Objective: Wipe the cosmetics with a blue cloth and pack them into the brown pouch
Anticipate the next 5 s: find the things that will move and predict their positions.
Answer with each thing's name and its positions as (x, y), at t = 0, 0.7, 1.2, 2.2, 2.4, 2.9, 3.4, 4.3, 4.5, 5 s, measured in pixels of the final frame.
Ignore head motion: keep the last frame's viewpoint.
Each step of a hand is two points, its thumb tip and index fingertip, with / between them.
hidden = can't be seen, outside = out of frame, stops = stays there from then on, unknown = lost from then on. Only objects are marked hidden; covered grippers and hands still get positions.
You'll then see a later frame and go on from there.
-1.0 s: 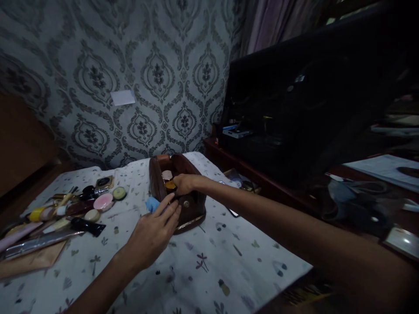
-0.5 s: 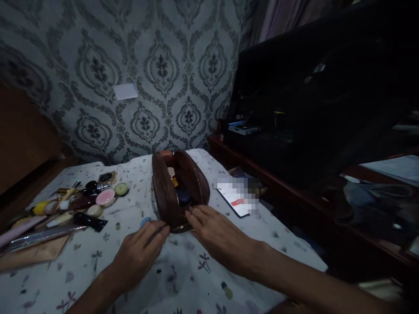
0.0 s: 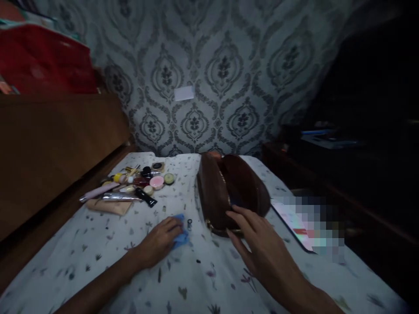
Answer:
blue cloth: (180, 231) (117, 177) (119, 176) (175, 214) (166, 216) (184, 218) (172, 213) (168, 220) (163, 217) (162, 221)
small bottle with yellow cap: (119, 178) hidden hidden (179, 209) (180, 214) (180, 214) (180, 213) (175, 222) (173, 220) (173, 216)
left hand: (176, 236)/(186, 234) (119, 175)/(119, 178) (121, 179)/(121, 171) (172, 215)/(178, 205) (170, 217)/(179, 209) (184, 215)/(190, 204) (174, 201)/(177, 201) (178, 207)/(176, 210) (173, 200)/(173, 207) (173, 202)/(174, 207)
right hand: (232, 229)/(224, 214) (179, 235)/(171, 234) (175, 236)/(170, 240) (179, 215)/(177, 200) (179, 222)/(177, 204) (179, 224)/(178, 209) (175, 221)/(177, 206) (167, 235)/(173, 211) (167, 234)/(174, 210) (171, 228)/(178, 206)

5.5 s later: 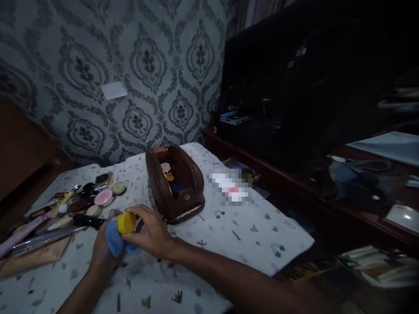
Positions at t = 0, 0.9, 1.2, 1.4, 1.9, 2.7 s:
blue cloth: (115, 238) (155, 180) (162, 180) stops
small bottle with yellow cap: (126, 223) (169, 158) hidden hidden hidden hidden
left hand: (123, 212)/(122, 216) (182, 205)/(180, 192) (179, 207)/(184, 196) (174, 204)/(184, 198) (175, 207)/(183, 199) (173, 206)/(182, 201)
right hand: (118, 238)/(121, 212) (167, 165)/(167, 155) (174, 175)/(167, 173) (174, 179)/(166, 175) (182, 181)/(175, 177) (175, 183)/(172, 181)

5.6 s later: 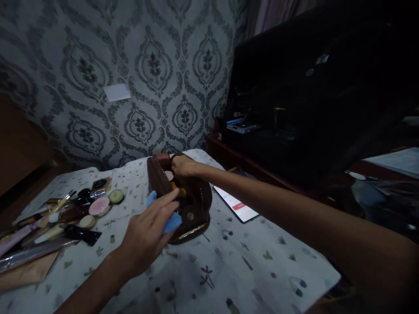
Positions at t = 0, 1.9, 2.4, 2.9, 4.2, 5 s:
blue cloth: (165, 215) hidden (105, 252) (119, 241) (102, 248) (66, 266)
frosted jar with gold lid: hidden hidden (130, 240) (132, 233) (122, 240) (109, 278)
right hand: (169, 166)/(171, 167) (115, 271)/(112, 274) (128, 236)/(131, 225) (135, 227)/(139, 218) (124, 253)/(134, 220) (117, 293)/(114, 262)

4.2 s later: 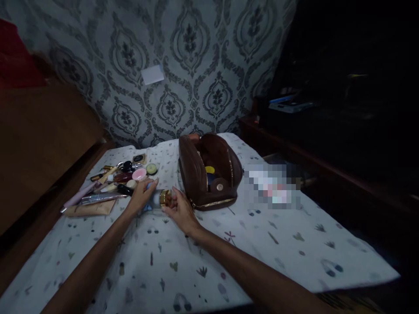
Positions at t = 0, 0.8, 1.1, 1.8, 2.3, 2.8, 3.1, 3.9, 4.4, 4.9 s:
blue cloth: (148, 201) (125, 207) (123, 213) (153, 212) (145, 209) (154, 202) (152, 203) hidden hidden (152, 213)
frosted jar with gold lid: (161, 199) (155, 219) (155, 220) (161, 206) (157, 215) (158, 217) (161, 213) (164, 216) (164, 214) (166, 210)
left hand: (158, 179)/(156, 190) (136, 216)/(138, 216) (132, 223)/(134, 211) (157, 197)/(164, 197) (153, 195)/(154, 200) (153, 200)/(160, 199) (155, 207)/(158, 193) (165, 214)/(167, 205) (162, 211)/(161, 203) (163, 217)/(164, 199)
right hand: (163, 208)/(170, 187) (161, 230)/(158, 210) (161, 229)/(161, 208) (158, 222)/(161, 197) (152, 235)/(159, 200) (155, 234)/(158, 206) (155, 232)/(159, 204) (159, 231)/(166, 209) (157, 231)/(167, 209) (160, 223)/(168, 206)

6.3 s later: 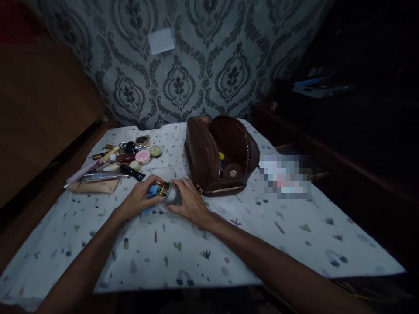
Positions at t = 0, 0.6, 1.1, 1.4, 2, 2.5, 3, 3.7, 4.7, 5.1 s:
blue cloth: (153, 191) (145, 198) (143, 199) (142, 199) (143, 197) (141, 197) (143, 199) stops
left hand: (164, 196)/(162, 184) (160, 201)/(164, 182) (159, 205)/(162, 180) (157, 193)/(156, 189) (159, 202)/(162, 183) (158, 199)/(161, 184) (158, 202)/(163, 178) (161, 198)/(163, 183) (158, 203)/(165, 181) (161, 200)/(165, 181)

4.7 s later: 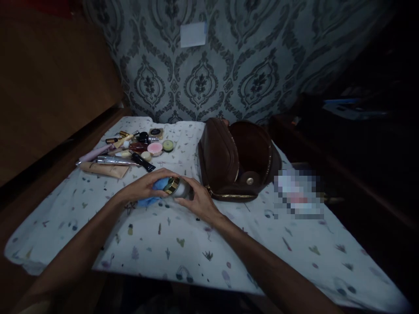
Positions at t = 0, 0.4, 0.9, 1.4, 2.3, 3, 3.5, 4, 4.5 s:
blue cloth: (156, 189) (157, 190) (157, 189) (170, 168) (168, 182) (170, 193) (166, 185) (200, 160) (242, 127)
frosted jar with gold lid: (179, 188) (179, 187) (180, 188) (180, 189) (181, 182) (182, 188) (183, 186) (192, 177) (278, 117)
left hand: (170, 196)/(179, 176) (173, 194)/(178, 176) (172, 195)/(178, 175) (177, 180)/(182, 176) (180, 176)/(182, 167) (182, 200)/(186, 176) (174, 181)/(176, 169) unknown
right hand: (174, 199)/(178, 177) (173, 200)/(177, 177) (173, 200)/(178, 179) (174, 200)/(178, 182) (191, 185)/(185, 174) (192, 189)/(188, 187) (183, 206)/(185, 182) (186, 195)/(197, 169) (281, 124)/(289, 119)

